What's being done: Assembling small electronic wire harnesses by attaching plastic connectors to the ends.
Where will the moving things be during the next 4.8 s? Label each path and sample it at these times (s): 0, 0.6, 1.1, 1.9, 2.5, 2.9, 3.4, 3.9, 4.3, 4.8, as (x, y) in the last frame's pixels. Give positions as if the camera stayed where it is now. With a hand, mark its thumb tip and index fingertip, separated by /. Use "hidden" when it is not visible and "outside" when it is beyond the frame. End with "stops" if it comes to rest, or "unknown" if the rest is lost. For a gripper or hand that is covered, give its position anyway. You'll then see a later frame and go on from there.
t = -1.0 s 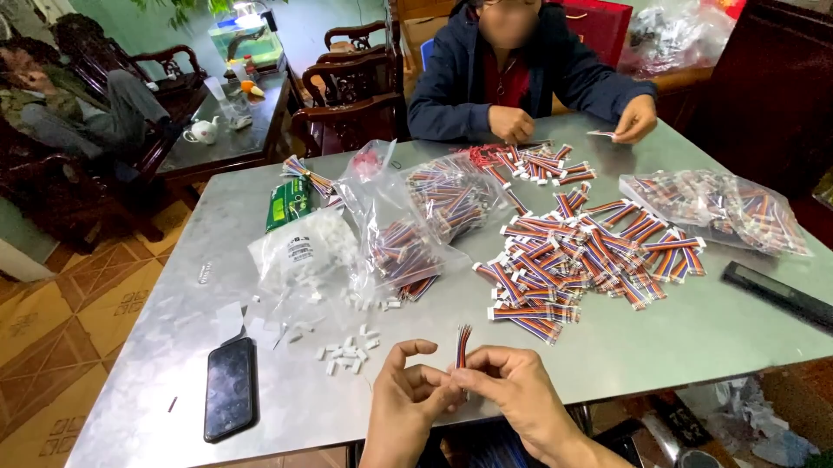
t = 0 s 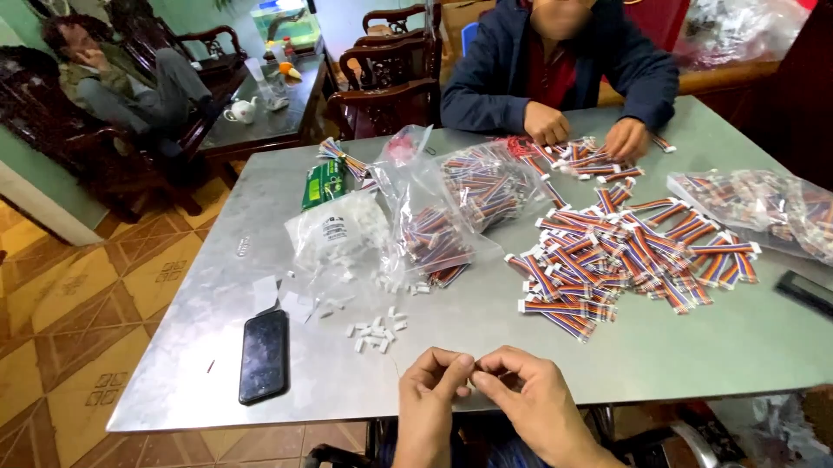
multicolored ribbon wire harness: (471, 377) (491, 356) (491, 356) (492, 363) (491, 363) (490, 366) (490, 364) stops
small white plastic connector: hidden hidden (470, 347) (481, 358) (479, 361) (479, 363) (480, 360) (475, 354) (485, 330) (496, 305)
left hand: (468, 357)/(469, 369) (402, 327)/(400, 326) (465, 342)/(473, 338) (475, 353)/(483, 348) (476, 361)/(482, 357) (477, 360)/(483, 359) (477, 361)/(485, 358) (472, 355)/(478, 352) (477, 354)/(481, 369) (480, 351)/(478, 369)
right hand: (473, 372)/(472, 384) (488, 358)/(489, 369) (488, 354)/(482, 364) (491, 361)/(499, 380) (489, 363)/(488, 375) (486, 365)/(490, 377) (487, 364)/(484, 373) (484, 363)/(480, 366) (481, 365)/(482, 381) (482, 362)/(485, 374)

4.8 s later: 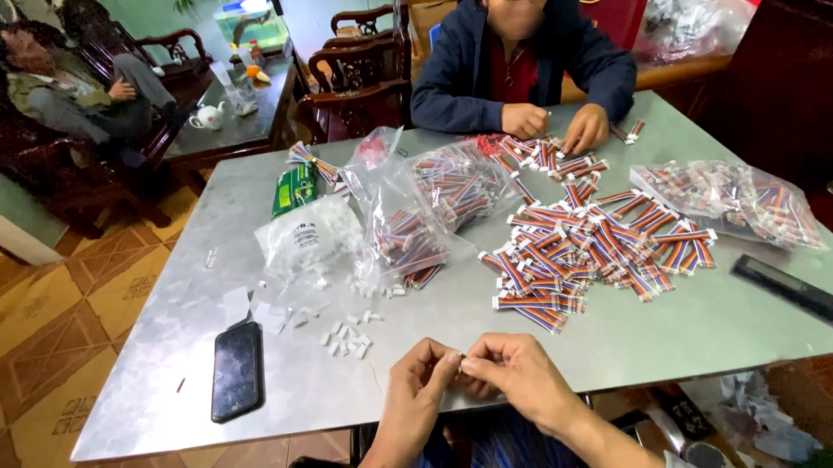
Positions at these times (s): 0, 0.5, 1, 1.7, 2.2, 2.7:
multicolored ribbon wire harness: (463, 360) (499, 297) (508, 284) hidden hidden hidden
small white plastic connector: (472, 306) (480, 285) (488, 273) hidden hidden hidden
clear plastic bag of ribbon wires: (398, 222) (398, 209) (409, 221) (407, 237) stops
small bunch of ribbon wires: (420, 276) (431, 259) (444, 280) (436, 313) (440, 304) (440, 304)
multicolored ribbon wire harness: hidden hidden hidden hidden (438, 314) (465, 350)
left hand: (457, 353)/(457, 371) (448, 281)/(418, 230) (447, 288)/(441, 270) (453, 358)/(443, 325) (445, 322)/(468, 332) (460, 367)/(465, 380)
right hand: (460, 364)/(463, 376) (496, 314)/(491, 284) (509, 301)/(503, 273) (454, 302)/(457, 302) (463, 324)/(465, 324) (458, 341)/(469, 353)

